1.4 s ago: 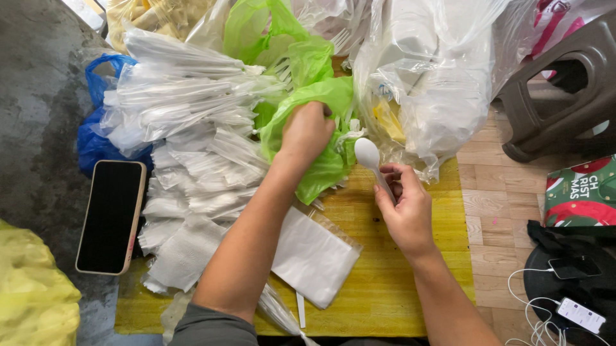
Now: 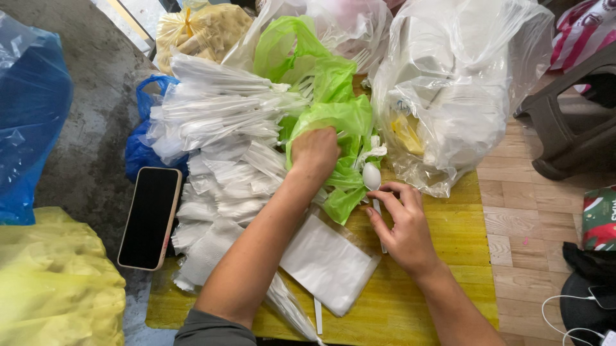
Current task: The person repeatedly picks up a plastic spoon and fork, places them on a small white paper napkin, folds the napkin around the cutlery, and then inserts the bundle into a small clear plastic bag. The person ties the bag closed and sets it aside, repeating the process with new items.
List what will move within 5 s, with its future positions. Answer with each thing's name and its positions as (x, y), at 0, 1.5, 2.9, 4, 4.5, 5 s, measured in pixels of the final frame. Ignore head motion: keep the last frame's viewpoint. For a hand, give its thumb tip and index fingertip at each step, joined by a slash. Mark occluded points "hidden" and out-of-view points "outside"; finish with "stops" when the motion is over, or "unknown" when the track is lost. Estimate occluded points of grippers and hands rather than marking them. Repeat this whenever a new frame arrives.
white plastic spoon: (375, 202) (370, 214) stops
white plastic spoon: hidden (362, 160) (387, 214) (386, 228) (383, 254) (379, 285)
green plastic bag of spoons: (337, 154) (355, 160) (327, 155) stops
left hand: (330, 145)/(329, 143) (355, 172)/(350, 154) (353, 251)/(350, 264) (308, 67)/(307, 67) (307, 71)/(306, 62) (305, 72)/(313, 62)
right hand: (369, 212)/(371, 194) (374, 133)/(372, 138) (401, 194)/(393, 196) (380, 253)/(375, 240) unknown

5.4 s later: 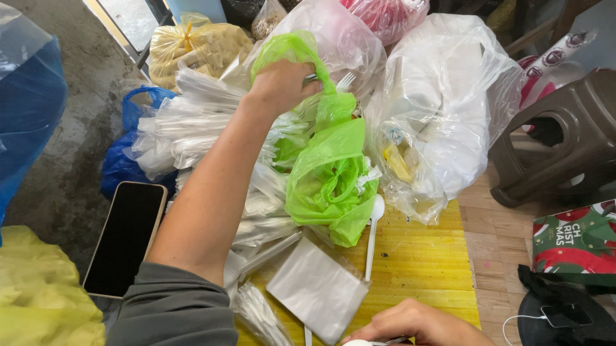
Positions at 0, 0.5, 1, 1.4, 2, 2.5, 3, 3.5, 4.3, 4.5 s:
white plastic spoon: (368, 343) (372, 309) (417, 215) (385, 235) (378, 256) (429, 234) (437, 242) (446, 232) (413, 225) (407, 230)
white plastic fork: hidden hidden (355, 138) (382, 241) (373, 252) (431, 230) (437, 237) (448, 227) (412, 220) (405, 225)
white paper napkin: hidden hidden hidden hidden hidden hidden hidden hidden (377, 238) (362, 248)
large clear bag of napkins: (443, 115) (443, 115) (443, 115) (443, 115) (443, 115) (440, 114) (440, 115) (440, 117) (424, 150) (424, 150)
left hand: (321, 87)/(311, 76) (320, 79)/(319, 70) (350, 101)/(346, 89) (378, 220)/(365, 206) (369, 218)/(357, 199) (407, 152)/(408, 144) (417, 118)/(414, 112) (399, 152)/(395, 152) (370, 266)/(373, 248) (355, 255)/(363, 249)
right hand: outside/(365, 334) (380, 327)/(363, 307) (423, 238)/(407, 217) (398, 248)/(377, 230) (389, 255)/(366, 243) (435, 248)/(414, 238) (444, 257)/(421, 245) (442, 248)/(432, 230) (397, 248)/(390, 241) (403, 250)/(389, 228)

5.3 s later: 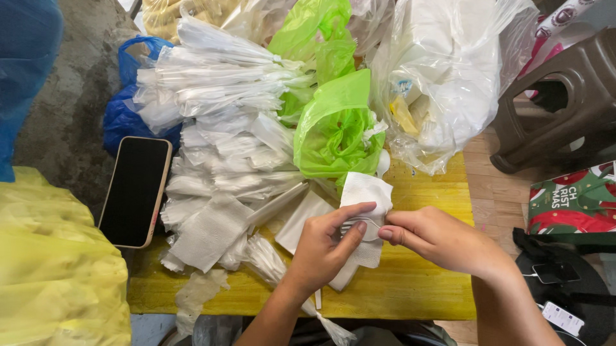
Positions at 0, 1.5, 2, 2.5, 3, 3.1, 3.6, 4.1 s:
white paper napkin: (365, 213) (342, 201) (349, 223) (358, 236) (361, 237) (358, 234) (362, 205) (342, 223)
small clear plastic sleeve bag: (277, 204) (277, 204) (277, 204) (277, 204) (277, 204) (277, 204) (286, 187) (319, 206)
left hand: (365, 231)/(370, 207) (342, 214)/(333, 192) (351, 233)/(354, 222) (355, 248)/(364, 228) (353, 242)/(352, 225) (343, 232)/(338, 219) (282, 206)/(271, 200) (306, 219)/(301, 217)
right hand: (384, 232)/(389, 231) (369, 232)/(360, 216) (372, 240)/(369, 222) (375, 240)/(373, 233) (370, 252)/(363, 231) (370, 246)/(365, 231) (379, 222)/(367, 216) (364, 232)/(347, 225)

